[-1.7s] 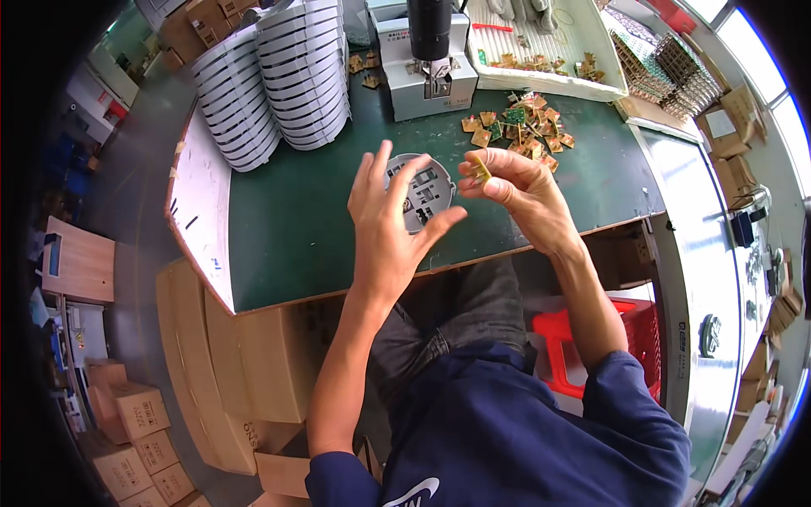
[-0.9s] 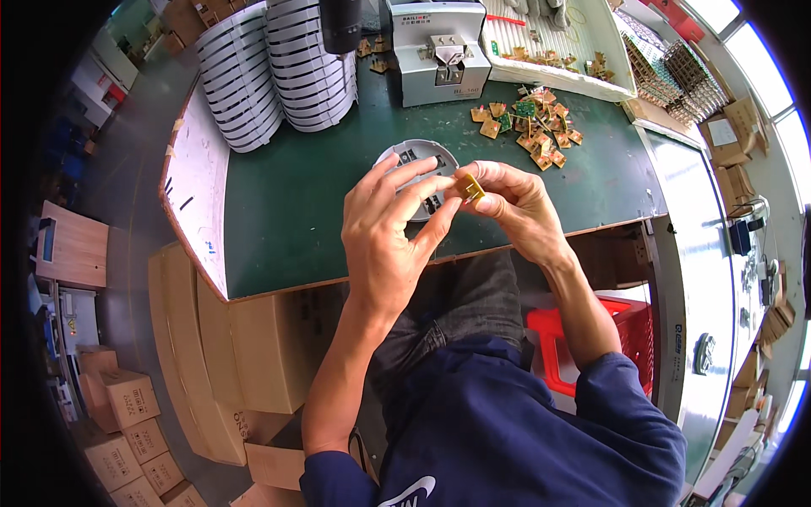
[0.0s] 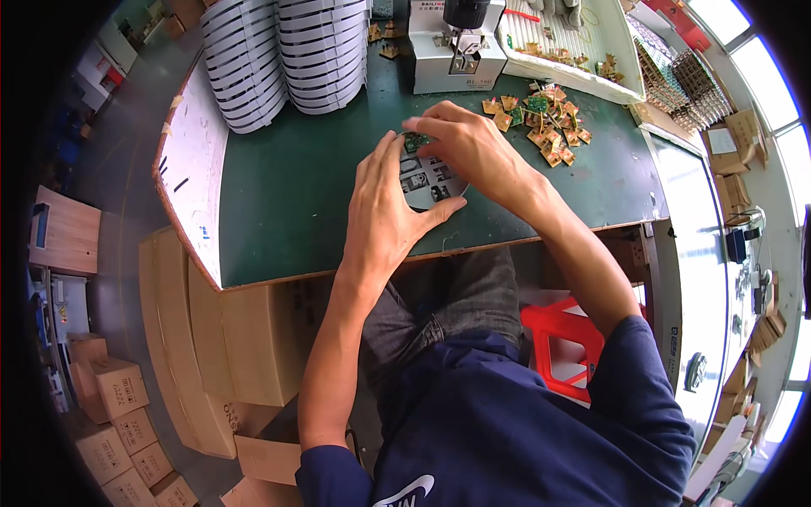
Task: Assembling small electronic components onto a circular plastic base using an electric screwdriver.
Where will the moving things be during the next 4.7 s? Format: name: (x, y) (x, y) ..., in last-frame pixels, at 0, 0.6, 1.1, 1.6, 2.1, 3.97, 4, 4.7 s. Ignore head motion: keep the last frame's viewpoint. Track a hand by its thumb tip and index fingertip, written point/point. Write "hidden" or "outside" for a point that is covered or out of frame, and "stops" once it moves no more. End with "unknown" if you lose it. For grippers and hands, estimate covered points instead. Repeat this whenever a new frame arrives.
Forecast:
black electric screwdriver: (465, 13) (465, 13) outside (474, 49) (445, 55) outside stops
right hand: (426, 149)/(411, 126) outside outside outside (405, 6)/outside (688, 231)/(696, 212) (685, 208)/(688, 189) (546, 154)/(556, 131)

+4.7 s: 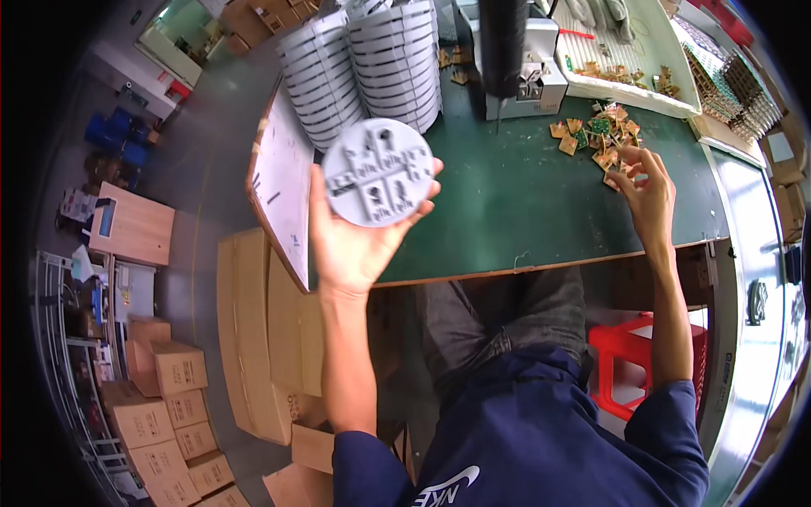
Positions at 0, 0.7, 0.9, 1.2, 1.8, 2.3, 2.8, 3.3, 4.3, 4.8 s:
round gray plastic base: (378, 172) (433, 199) (433, 202) (438, 205) (491, 192) (488, 186) (488, 186) (488, 186) (491, 200) (489, 200)
small green and tan circuit board: (626, 170) (562, 177) (563, 175) (555, 189) (549, 194) (522, 198) (514, 203) (538, 217) (474, 170) (475, 172)
left hand: (310, 163)/(396, 139) (368, 185)/(443, 167) (366, 191)/(437, 171) (370, 192)/(444, 174) (529, 218)/(472, 155) (508, 204)/(502, 187) (505, 211)/(502, 190) (519, 223)/(519, 208) (516, 231)/(459, 165) (513, 232)/(467, 177)
right hand: (611, 175)/(619, 151) (556, 193)/(551, 167) (562, 189)/(560, 161) (566, 187)/(558, 173) (557, 203)/(547, 179) (515, 218)/(532, 190) (522, 218)/(527, 195) (538, 229)/(526, 200) (491, 178)/(471, 158) (503, 187)/(485, 166)

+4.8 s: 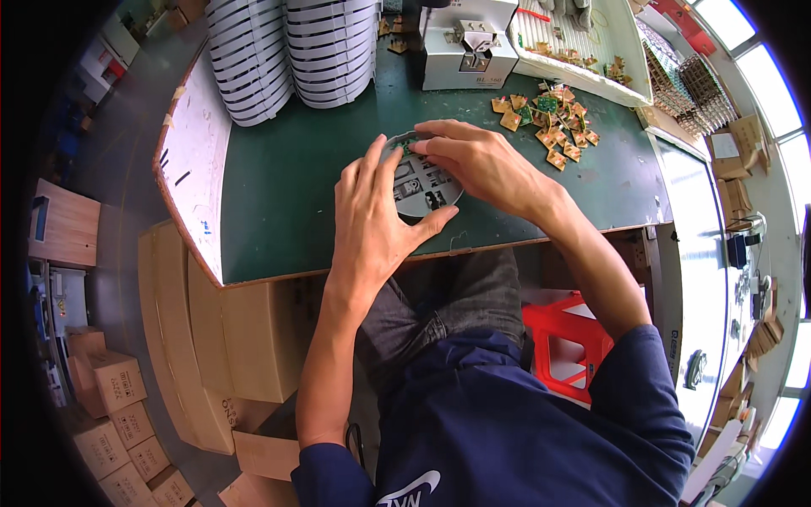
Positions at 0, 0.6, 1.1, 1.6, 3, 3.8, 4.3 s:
round gray plastic base: (422, 177) (429, 178) (431, 178) (433, 177) (593, 147) (710, 261) hidden
round gray plastic base: hidden hidden hidden hidden hidden outside (358, 172)
black electric screwdriver: (435, 4) outside (498, 21) (449, 49) outside stops
left hand: (448, 212)/(397, 152) (444, 217)/(402, 152) (446, 220)/(401, 153) (447, 220)/(406, 149) (447, 123)/(404, 62) outside (287, 153)/(378, 135)
right hand: (437, 163)/(418, 141) outside outside (408, 22)/outside (577, 153)/(577, 116) (556, 164)/(560, 143) (555, 159)/(557, 137)

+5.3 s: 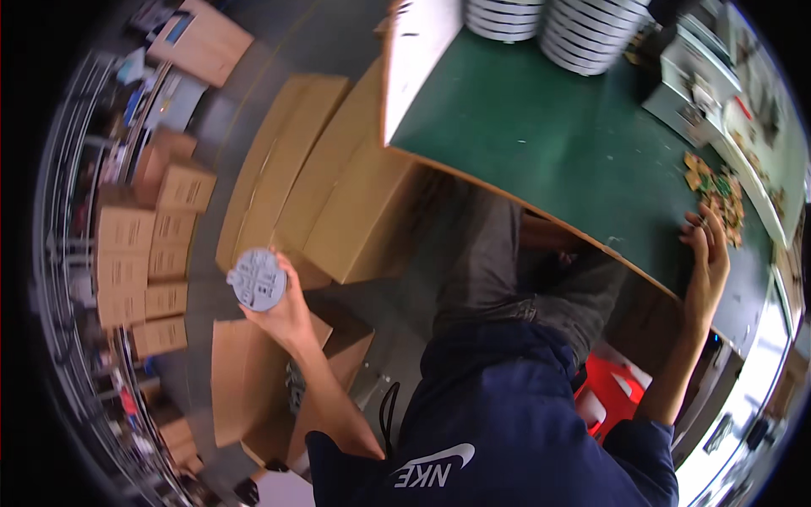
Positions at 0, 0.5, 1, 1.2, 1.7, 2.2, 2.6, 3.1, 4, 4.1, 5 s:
round gray plastic base: hidden hidden hidden hidden (516, 50) (571, 115) (616, 165) (632, 160) (632, 160) (632, 160) (614, 167)
small green and tan circuit board: (694, 223) (692, 220) (688, 221) (689, 222) (688, 217) (680, 219) (684, 197) (664, 203) (655, 211) (655, 213) (611, 134)
left hand: (238, 296)/(247, 257) (217, 245)/(221, 220) (633, 2)/outside (632, 2)/outside outside/(554, 27) (529, 54)/(598, 98) (621, 202)/(621, 141) (652, 207)/(649, 174) (633, 213)/(640, 201) (634, 214)/(641, 202) (623, 206)/(600, 125)
right hand: (700, 228)/(700, 205) (691, 226)/(693, 204) (682, 227)/(690, 204) (682, 228)/(690, 206) (681, 228)/(687, 205) (673, 233)/(682, 208) (681, 212)/(682, 185) (658, 217)/(666, 182) (656, 227)/(648, 193) (649, 226)/(644, 195) (623, 153)/(618, 124)

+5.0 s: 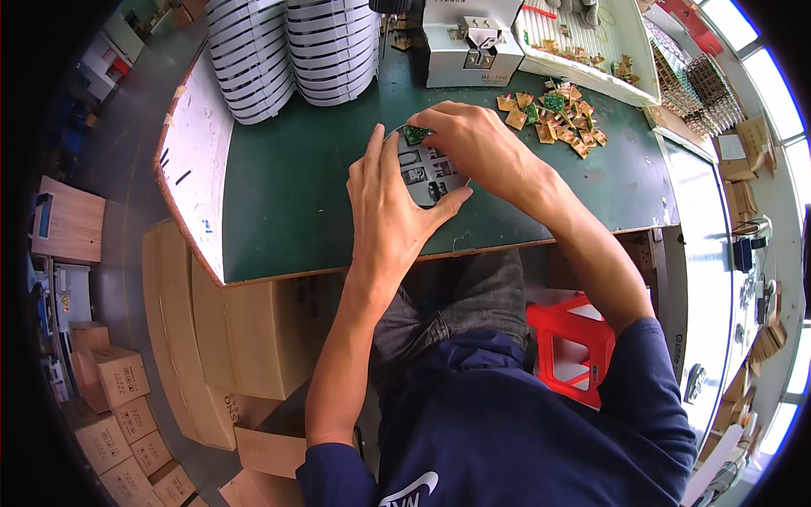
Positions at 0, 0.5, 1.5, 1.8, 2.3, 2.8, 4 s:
black electric screwdriver: (390, 6) (428, 7) (495, 15) (457, 45) (442, 53) (424, 46) outside
left hand: (460, 195)/(395, 135) (454, 194)/(406, 139) (458, 200)/(405, 142) (459, 197)/(403, 139) (455, 196)/(407, 139) (457, 196)/(405, 138) (342, 9)/outside
right hand: (435, 144)/(417, 120) (473, 90)/(469, 60) outside outside (400, 2)/outside (370, 18)/(394, 20) (704, 249)/(716, 237)

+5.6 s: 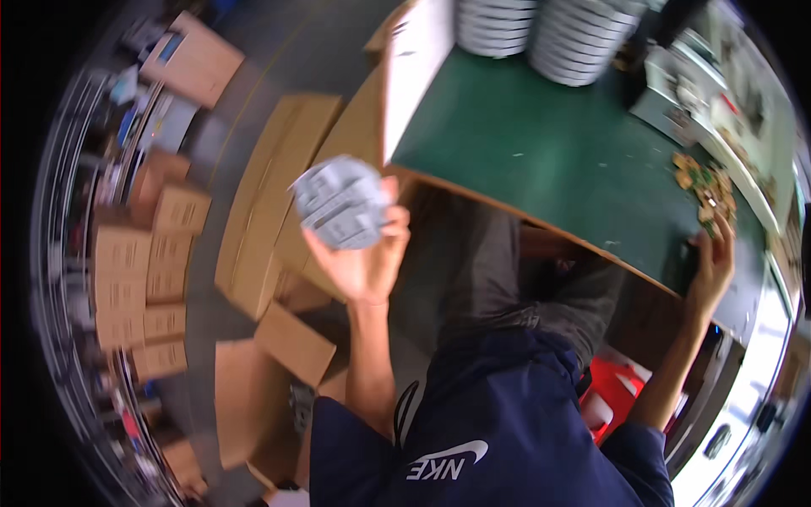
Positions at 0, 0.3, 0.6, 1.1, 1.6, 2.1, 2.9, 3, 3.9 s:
round gray plastic base: (341, 203) (251, 405) hidden hidden hidden hidden hidden hidden hidden
round gray plastic base: hidden hidden hidden outside outside (521, 98) (596, 160) (603, 165) (607, 159)
small green and tan circuit board: hidden hidden (699, 224) (690, 214) (684, 217) (685, 212) (665, 202) (661, 205) (649, 199)
left hand: (300, 227)/(360, 176) (249, 433)/(234, 397) (219, 302)/(230, 276) (592, 22)/outside outside (456, 49)/(553, 71) (610, 199)/(605, 143) (622, 204)/(613, 145) (627, 197)/(625, 183)
right hand: (700, 224)/(704, 207) (691, 215)/(693, 195) (691, 228)/(699, 206) (686, 222)/(689, 207) (681, 225)/(686, 210) (683, 225)/(690, 204) (664, 218)/(662, 178) (660, 222)/(653, 182) (640, 214)/(647, 174)

